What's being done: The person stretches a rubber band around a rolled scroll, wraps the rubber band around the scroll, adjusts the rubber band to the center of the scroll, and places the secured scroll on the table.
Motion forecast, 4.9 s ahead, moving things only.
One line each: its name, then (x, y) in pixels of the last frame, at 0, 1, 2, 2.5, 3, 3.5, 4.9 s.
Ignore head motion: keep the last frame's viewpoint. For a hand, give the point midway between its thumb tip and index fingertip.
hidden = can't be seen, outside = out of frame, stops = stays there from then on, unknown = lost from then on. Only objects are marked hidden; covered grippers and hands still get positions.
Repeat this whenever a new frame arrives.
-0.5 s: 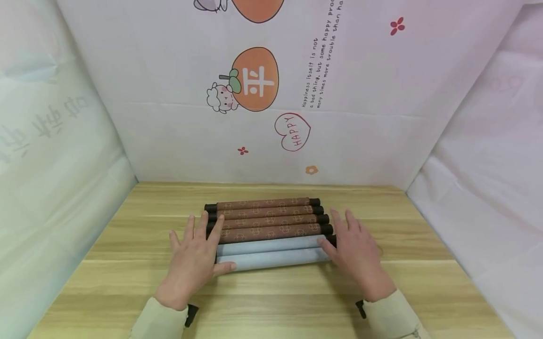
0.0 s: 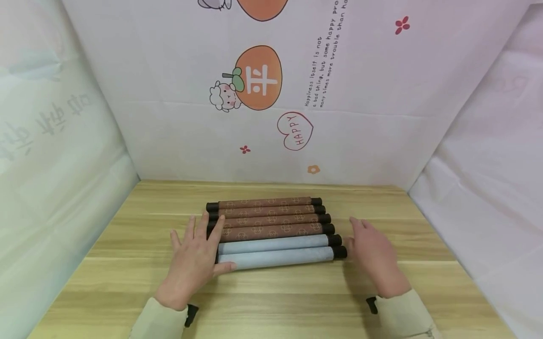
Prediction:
right hand: (357, 229) (369, 248) (370, 249) (368, 251) (368, 251) (363, 244) (320, 235)

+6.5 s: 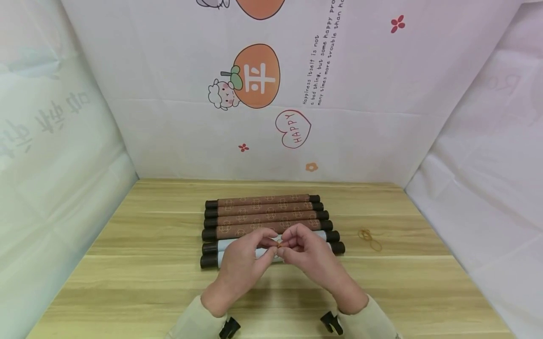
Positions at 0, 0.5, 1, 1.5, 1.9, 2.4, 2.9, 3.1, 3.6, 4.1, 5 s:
yellow rubber band: (278, 244) (277, 251) (277, 247) (274, 247) (274, 251) (271, 251) (271, 254) (270, 254) (271, 247) (269, 244) (267, 252)
left hand: (282, 243) (280, 241) (280, 242) (275, 242) (274, 252) (275, 248) (275, 249) (274, 248) (271, 245) (264, 239) (273, 240)
right hand: (285, 247) (285, 248) (285, 245) (282, 246) (281, 245) (278, 250) (277, 250) (278, 248) (283, 242) (280, 247) (272, 254)

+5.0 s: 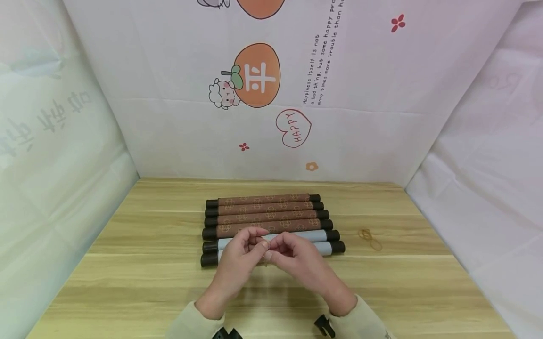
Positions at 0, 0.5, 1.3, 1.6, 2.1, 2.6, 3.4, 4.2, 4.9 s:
yellow rubber band: (267, 250) (272, 245) (275, 239) (275, 240) (279, 251) (277, 258) (280, 245) (294, 246) (310, 240)
left hand: (273, 239) (274, 243) (270, 242) (271, 243) (272, 232) (282, 237) (282, 247) (286, 244) (295, 246)
right hand: (272, 252) (285, 241) (301, 234) (302, 233) (292, 239) (286, 251) (288, 243) (297, 227) (315, 220)

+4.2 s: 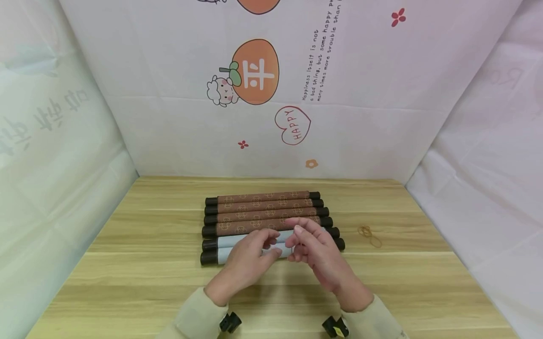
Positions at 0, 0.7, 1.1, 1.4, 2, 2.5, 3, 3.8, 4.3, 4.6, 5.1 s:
light blue rolled scroll: (272, 245) (272, 245) (272, 244) (272, 246) (271, 246) (265, 251) (261, 255) stops
yellow rubber band: (294, 244) (310, 238) (308, 238) (308, 238) (306, 239) (307, 239) (309, 238) (312, 239) (312, 239) (313, 239) (319, 236)
left hand: (286, 242) (294, 244) (297, 246) (295, 248) (295, 247) (289, 251) (286, 254) (291, 258) stops
right hand: (296, 225) (315, 218) (314, 217) (314, 217) (313, 218) (312, 219) (314, 218) (317, 219) (318, 220) (319, 219) (324, 216)

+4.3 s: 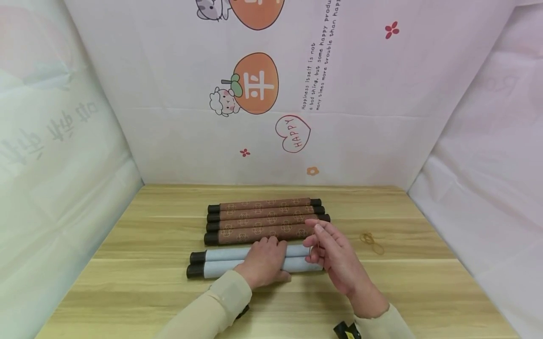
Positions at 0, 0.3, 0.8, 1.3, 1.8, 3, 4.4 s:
light blue rolled scroll: (262, 260) (262, 260) (260, 262) (259, 256) (257, 259) (236, 258) (236, 260)
yellow rubber band: (311, 244) (312, 244) (318, 241) (322, 236) (326, 238) (329, 243) (305, 251)
left hand: (292, 266) (291, 267) (288, 265) (286, 254) (285, 257) (274, 252) (274, 258)
right hand: (317, 224) (317, 224) (322, 221) (326, 220) (331, 219) (328, 229) (301, 251)

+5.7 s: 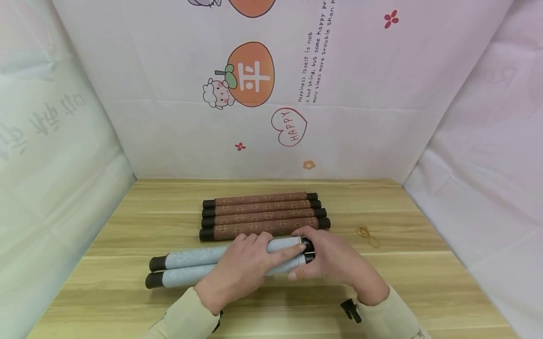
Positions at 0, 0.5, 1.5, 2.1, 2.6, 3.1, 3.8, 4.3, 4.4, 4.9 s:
light blue rolled scroll: (237, 261) (234, 264) (233, 263) (233, 262) (235, 269) (233, 267) (229, 264) (228, 260) (227, 259) (222, 256)
yellow rubber band: (302, 252) (299, 254) (300, 258) (291, 249) (289, 251) (288, 253) (282, 241) (285, 258) (285, 260) (284, 252)
left hand: (287, 256) (286, 262) (279, 262) (279, 256) (283, 264) (281, 256) (270, 241) (268, 236) (265, 233) (259, 226)

